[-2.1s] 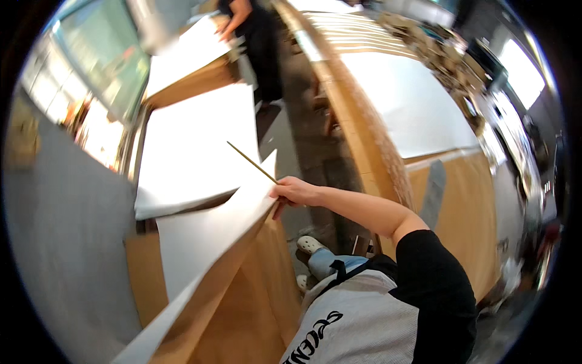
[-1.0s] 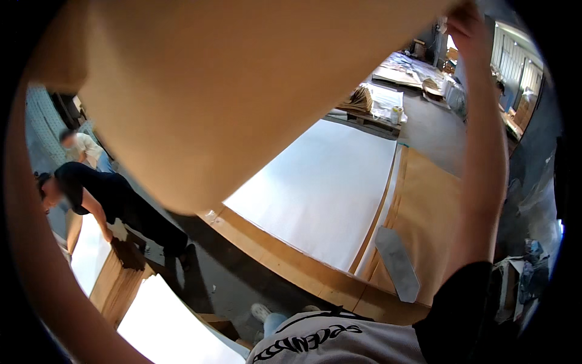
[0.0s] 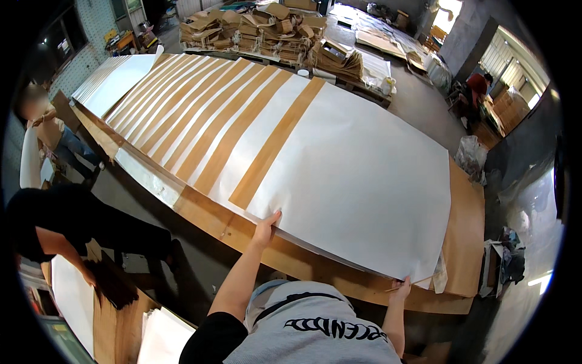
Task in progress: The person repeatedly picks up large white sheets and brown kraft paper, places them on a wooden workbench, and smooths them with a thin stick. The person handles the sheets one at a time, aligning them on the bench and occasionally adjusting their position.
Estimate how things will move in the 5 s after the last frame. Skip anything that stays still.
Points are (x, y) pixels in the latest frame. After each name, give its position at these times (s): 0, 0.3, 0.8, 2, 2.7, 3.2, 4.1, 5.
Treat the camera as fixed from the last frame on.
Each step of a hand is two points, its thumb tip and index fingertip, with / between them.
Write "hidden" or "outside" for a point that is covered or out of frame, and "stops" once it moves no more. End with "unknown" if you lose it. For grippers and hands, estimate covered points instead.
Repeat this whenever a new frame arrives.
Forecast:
thin wooden stick: (411, 284) (410, 281) (411, 280) (418, 279) (415, 276) (411, 277) (399, 291) (435, 288)
white sheet with brown kraft backing sheets: (355, 177) (350, 170) (339, 172) (327, 183) (337, 189) (353, 193) (366, 199) (413, 214)
left hand: (278, 211)/(282, 208) (268, 215)/(274, 211) (262, 216)/(267, 214) (232, 209)/(234, 215) (272, 221)/(269, 215) (280, 238)/(282, 233) (272, 237)/(273, 232) (377, 271)/(376, 267)
right hand: (410, 276)/(408, 274) (406, 275)/(405, 273) (407, 273)/(405, 269) (407, 275)/(403, 274) (403, 277)/(400, 277) (395, 277)/(394, 276) (392, 303)/(389, 306) (429, 285)/(426, 287)

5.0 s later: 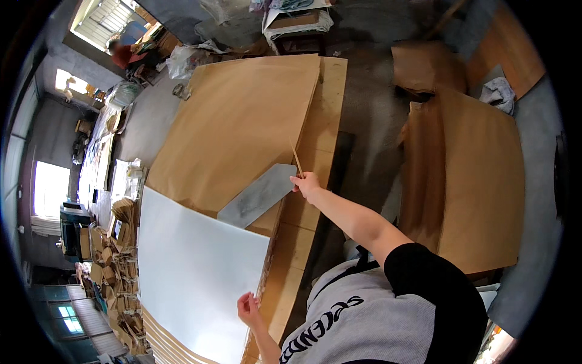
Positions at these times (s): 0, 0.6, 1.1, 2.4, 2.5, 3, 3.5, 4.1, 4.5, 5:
thin wooden stick: (297, 163) (387, 143) (416, 155) (485, 150) (487, 144) (482, 134) (479, 144) (479, 120) (477, 122) (473, 133)
flat grey plate: (257, 196) (354, 184) (329, 136) hidden hidden hidden hidden hidden hidden hidden
left hand: (252, 297)/(250, 295) (363, 205)/(358, 163) (333, 152)/(322, 124) (351, 112)/(344, 110) (356, 105)/(350, 106) (408, 83)/(408, 83) (456, 102)/(457, 104) (460, 118)/(458, 119) (453, 119)/(450, 120) (451, 119)/(448, 120)
right hand: (291, 178)/(294, 180) (387, 166)/(386, 170) (417, 171)/(413, 175) (485, 159)/(485, 153) (489, 154)/(488, 149) (484, 145)/(483, 143) (477, 151)/(479, 147) (477, 127)/(478, 126) (475, 128)/(475, 127) (471, 140)/(472, 138)

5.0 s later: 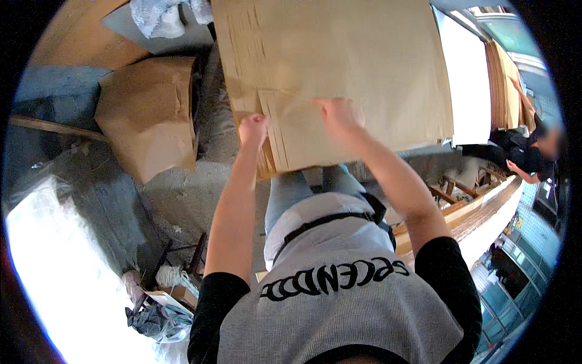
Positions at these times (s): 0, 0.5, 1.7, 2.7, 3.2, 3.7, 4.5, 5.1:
thin wooden stick: (305, 97) (366, 159) (421, 119) (418, 126) (416, 130) (415, 133) (414, 130) (416, 129)
bunch of brown kraft sheets: (341, 73) (343, 81) (355, 66) (345, 60) (341, 61) (348, 74) (347, 77) (353, 72)
left hand: (268, 121)/(267, 122) (330, 164)/(328, 153) (302, 139)/(294, 137) (304, 143)/(304, 148) (317, 146)/(317, 146) (310, 141)/(312, 142) (303, 138)/(305, 142) (305, 137)/(306, 141)
right hand: (327, 111)/(316, 101) (379, 165)/(374, 163) (413, 126)/(409, 133) (408, 129)/(410, 140) (409, 139)/(407, 138) (413, 135)/(412, 140) stops

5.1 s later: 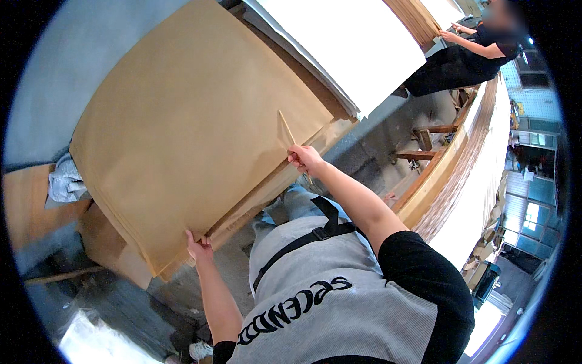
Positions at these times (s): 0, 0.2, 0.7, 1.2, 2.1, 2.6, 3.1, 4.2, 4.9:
thin wooden stick: (292, 141) (295, 143) hidden hidden (383, 62) (158, 171) (178, 265) (340, 117) (319, 115)
bunch of brown kraft sheets: (200, 136) (197, 136) (206, 131) (196, 139) (178, 145) (154, 173) (130, 202) (124, 223) (144, 240)
large white sheet: (350, 44) (350, 44) (350, 44) (341, 46) (344, 28) (243, 76) (170, 153) (202, 138) (190, 150)
left hand: (186, 230)/(193, 230) (188, 235)/(194, 234) (186, 248)/(193, 247) (188, 255)/(194, 255) (204, 235)/(212, 233) (215, 229)/(222, 224) (217, 231)/(220, 225) (212, 246)/(218, 244) (202, 252)/(199, 257)
right hand: (291, 150)/(292, 158) (289, 148)/(290, 158) (319, 152)/(322, 158) (363, 122)/(365, 123) (380, 71)/(378, 74) (184, 190)/(186, 182) (194, 263)/(196, 255) (331, 133)/(332, 136) (320, 136)/(321, 138)

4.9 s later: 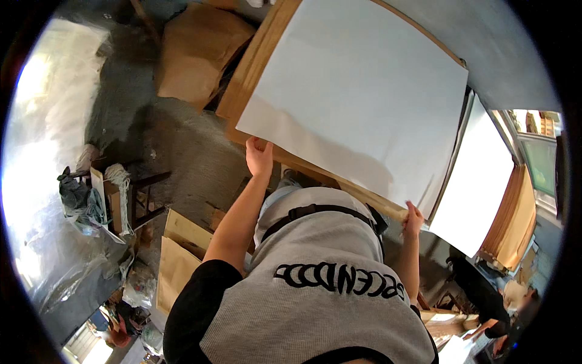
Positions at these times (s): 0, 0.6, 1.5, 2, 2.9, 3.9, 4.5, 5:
thin wooden stick: (424, 196) (399, 191) (418, 204) (415, 206) (402, 203) (403, 193) (444, 288) outside
bunch of brown kraft sheets: (255, 77) (254, 76) (258, 73) (258, 78) (265, 53) (298, 41) (465, 240) outside
large white sheet: (359, 100) (361, 103) (356, 97) (359, 103) (371, 113) (383, 111) (468, 259) (435, 363)
left hand: (270, 143)/(259, 141) (281, 139)/(284, 141) (257, 142)/(259, 144) (256, 143)/(258, 146) (244, 140)/(245, 144) (259, 130)/(261, 136) unknown
right hand: (410, 203)/(406, 205) (395, 192)/(385, 195) (411, 202)/(406, 206) (407, 206)/(404, 208) (395, 202)/(388, 205) (394, 195)/(383, 201) (429, 281)/(421, 280) outside

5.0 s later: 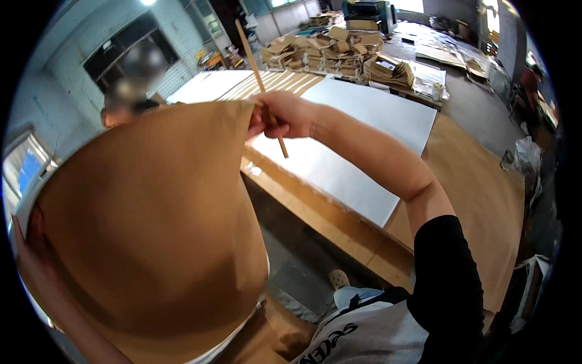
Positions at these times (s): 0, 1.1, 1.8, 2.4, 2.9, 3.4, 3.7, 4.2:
thin wooden stick: (261, 87) (423, 219) (389, 244) (390, 245) (393, 246) (391, 242) (391, 245) (399, 239)
bunch of brown kraft sheets: (150, 232) (266, 79) (302, 122) (302, 122) (300, 126) (298, 128) (298, 128) (288, 122)
large white sheet: (241, 329) (338, 102) (350, 139) (349, 139) (340, 143) (337, 141) (338, 144) (339, 146)
left hand: (26, 186)/(33, 173) (272, 119)/(279, 120) (290, 164)/(294, 165) (290, 167)/(295, 169) (267, 158)/(269, 162) (268, 158)/(269, 163) (268, 159)/(269, 164) (276, 155)/(274, 150)
right hand: (253, 101)/(260, 116) (415, 198)/(417, 201) (391, 233)/(392, 234) (390, 233)/(391, 235) (395, 233)/(395, 235) (393, 228)/(394, 231) (393, 231)/(396, 234) (388, 231)/(390, 234)

